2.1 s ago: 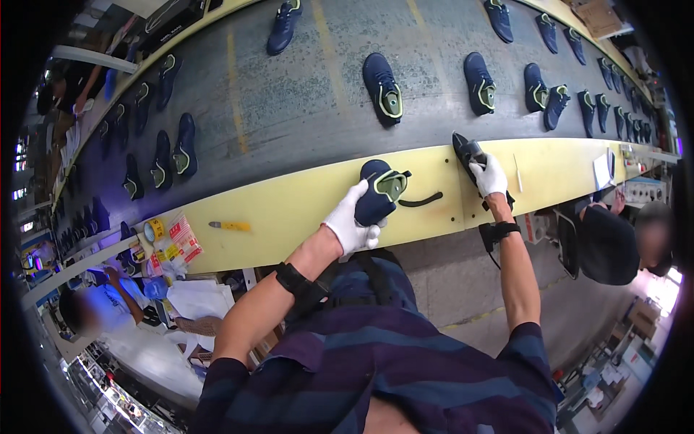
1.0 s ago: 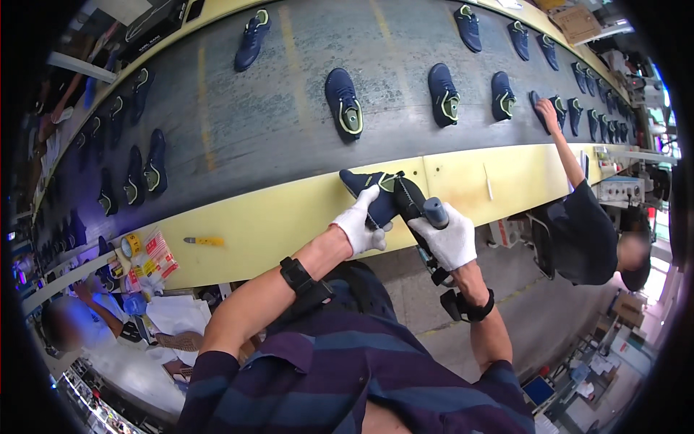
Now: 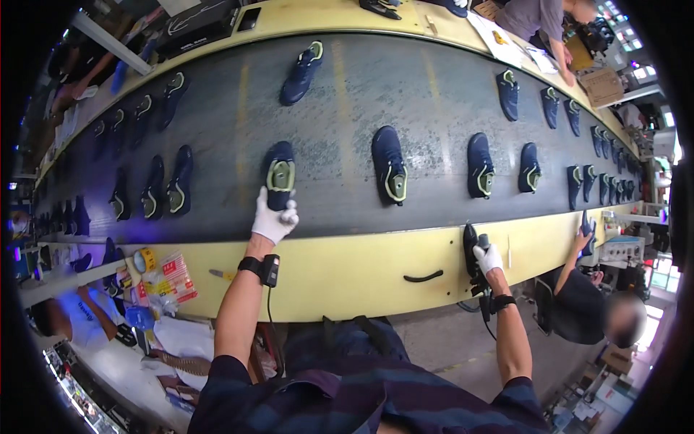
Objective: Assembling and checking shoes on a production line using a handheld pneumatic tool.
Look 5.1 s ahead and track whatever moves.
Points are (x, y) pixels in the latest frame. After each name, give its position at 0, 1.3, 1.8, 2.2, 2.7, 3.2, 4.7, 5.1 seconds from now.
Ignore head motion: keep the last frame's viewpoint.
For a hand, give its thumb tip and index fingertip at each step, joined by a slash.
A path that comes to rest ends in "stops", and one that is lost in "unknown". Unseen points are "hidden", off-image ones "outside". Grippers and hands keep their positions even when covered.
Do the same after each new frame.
navy sneaker with lime trim: (280, 174) (306, 208) stops
navy sneaker with lime trim: (389, 165) (399, 263) (405, 253) (409, 251) (411, 251) (404, 255) stops
black handheld iron-like tool with hose: (475, 252) (479, 260) (479, 260) (479, 260) (479, 260) (479, 260) (413, 263) (420, 285)
left hand: (263, 186)/(292, 192) (378, 293)/(373, 257) (376, 277)/(370, 259) (379, 274)/(372, 259) (383, 274)/(377, 262) (374, 275)/(367, 260) (383, 279)/(371, 269) (386, 280)/(369, 272)
right hand: (476, 247)/(485, 248) (385, 297)/(389, 282) (376, 275)/(378, 266) (378, 271)/(378, 264) (383, 270)/(387, 267) (378, 281)/(377, 275) (399, 269)/(411, 269) (407, 292)/(418, 294)

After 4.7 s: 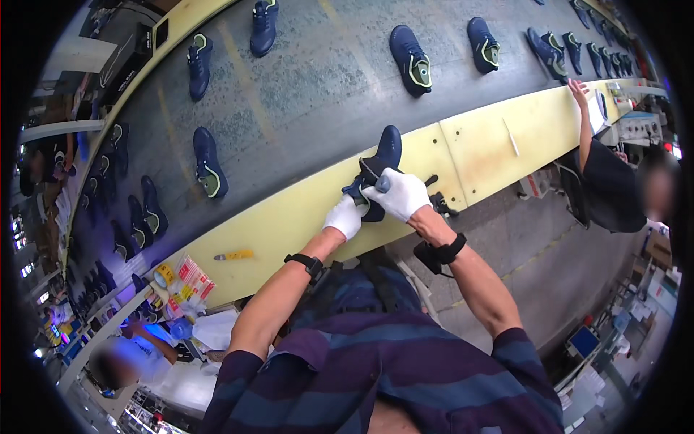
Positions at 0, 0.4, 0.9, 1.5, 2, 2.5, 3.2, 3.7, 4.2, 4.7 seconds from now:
black handheld iron-like tool with hose: (383, 180) (404, 203) (403, 178) (393, 185) (408, 193) (398, 187) (402, 188) (420, 203) (403, 194) (401, 202)
right hand: (366, 191)/(384, 188) (388, 215)/(405, 214) (385, 188)/(399, 192) (380, 199)/(396, 194) (391, 206)/(407, 202) (383, 201)/(400, 198) (389, 205)/(404, 198) (406, 214)/(421, 218) (387, 206)/(404, 208) (384, 217)/(400, 217)

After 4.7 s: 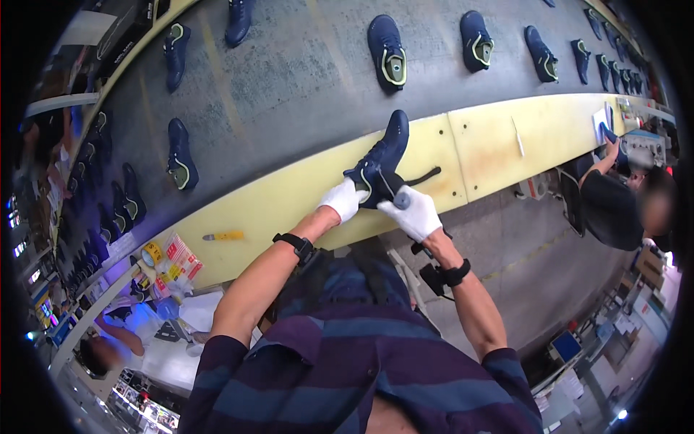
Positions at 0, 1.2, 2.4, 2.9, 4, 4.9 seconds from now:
navy sneaker with lime trim: (380, 159) (412, 155) (396, 175) (409, 170) (216, 123) (216, 123)
navy sneaker with lime trim: (387, 53) (387, 53) (387, 53) (387, 53) (387, 53) (395, 138)
black handheld iron-like tool with hose: (398, 193) (481, 147) (478, 165) (476, 173) hidden (491, 148)
left hand: (365, 193)/(352, 187) (410, 199)/(395, 165) (377, 149)/(398, 166) (387, 143)/(409, 159) (249, 160)/(274, 157) (385, 187)/(354, 150)
right hand: (379, 207)/(396, 208) (398, 150)/(414, 149) (466, 177)/(479, 177) (456, 198)/(476, 189) (390, 80)/(411, 65) (428, 163)/(429, 153)

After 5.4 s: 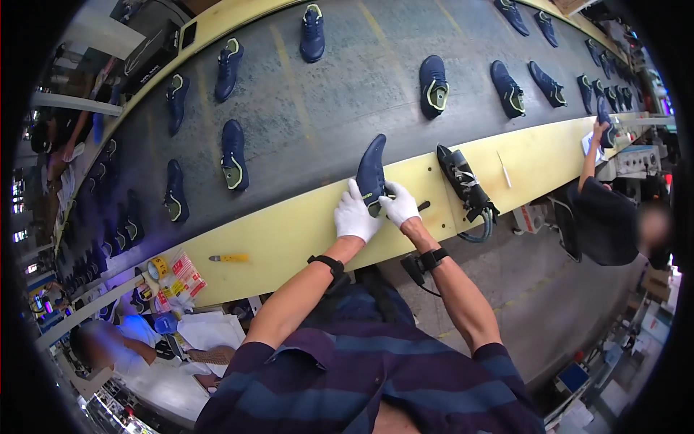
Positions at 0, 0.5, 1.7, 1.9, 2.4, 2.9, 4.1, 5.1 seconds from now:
navy sneaker with lime trim: (371, 175) (375, 186) (373, 180) (373, 181) (392, 196) (386, 202) (397, 195) (391, 205)
black handheld iron-like tool with hose: (466, 183) (466, 183) (466, 183) (466, 183) (459, 169) (415, 188) (417, 197) (408, 207)
left hand: (380, 211)/(348, 182) (360, 224)/(344, 195) (353, 214)/(345, 205) (354, 213)/(343, 205) (369, 231)/(362, 195) (369, 227)/(361, 195) (376, 228)/(370, 188) (381, 222)/(379, 220)
right hand: (380, 199)/(385, 185) (371, 206)/(373, 199) (356, 212)/(354, 204) (356, 216)/(353, 206) (456, 161)/(466, 150) (400, 203)/(415, 198) (407, 210)/(420, 206) (393, 217)/(407, 217)

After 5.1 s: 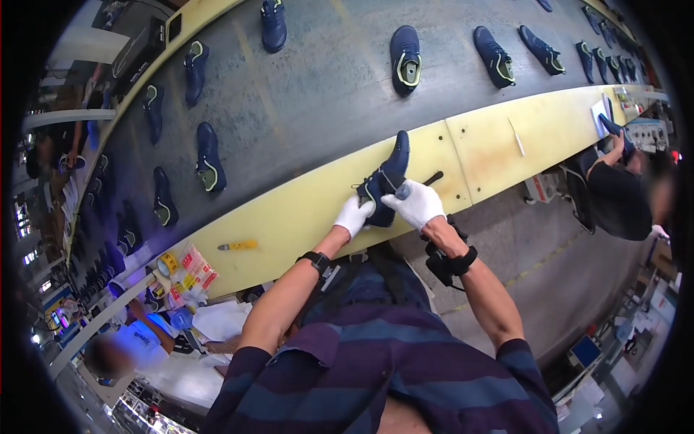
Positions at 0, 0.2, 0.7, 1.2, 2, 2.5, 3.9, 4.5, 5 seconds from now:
navy sneaker with lime trim: (384, 182) (390, 180) (391, 179) (397, 177) (394, 176) (397, 177) (399, 176) (399, 176) (408, 173)
black handheld iron-like tool with hose: (398, 187) (399, 192) (405, 180) (410, 168) (427, 191) (416, 193) (416, 188) (435, 200) (432, 187)
left hand: (373, 203)/(371, 200) (378, 209)/(378, 199) (385, 211)/(378, 200) (391, 208)/(380, 201) (387, 203)/(383, 183) (386, 205)/(383, 189) (386, 204)/(373, 197) (388, 202)/(375, 195) (394, 203)/(379, 197)
right hand: (381, 199)/(398, 197) (385, 204)/(401, 202) (389, 189)/(403, 192) (395, 174)/(410, 178) (415, 201)/(428, 205) (404, 206)/(418, 205) (403, 199)/(418, 200) (422, 209)/(436, 213) (416, 196)/(430, 198)

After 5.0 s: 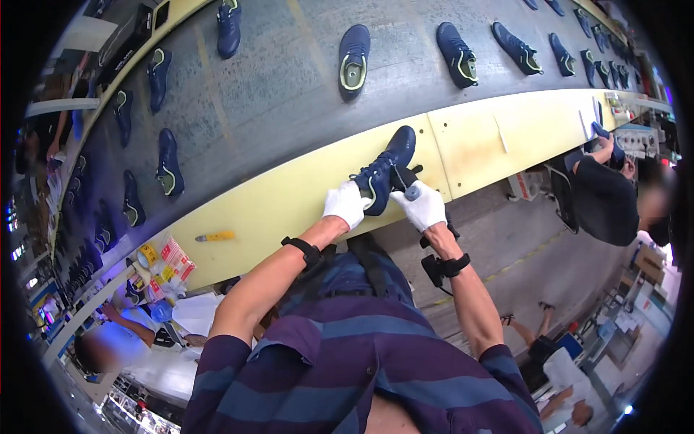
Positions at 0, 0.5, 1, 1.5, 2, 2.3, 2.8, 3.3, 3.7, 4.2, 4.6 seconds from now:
black handheld iron-like tool with hose: (408, 186) (404, 181) (397, 185) (403, 192) (394, 178) (396, 189) (392, 179) (403, 200) (390, 179) (398, 194) (388, 167)
left hand: (368, 200)/(354, 193) (367, 200)/(353, 193) (361, 197)/(351, 189) (357, 193)/(359, 177) (361, 196)/(351, 187) (360, 196)/(352, 188) (362, 194)/(353, 184) stops
right hand: (390, 194)/(405, 197) (388, 189)/(404, 195) (380, 193)/(395, 199) (386, 200)/(402, 206) (375, 186)/(392, 191) (379, 198)/(396, 201) (376, 189)/(390, 191) (389, 209)/(403, 211) (373, 189)/(390, 190) (383, 204)/(397, 207) (371, 177)/(387, 180)

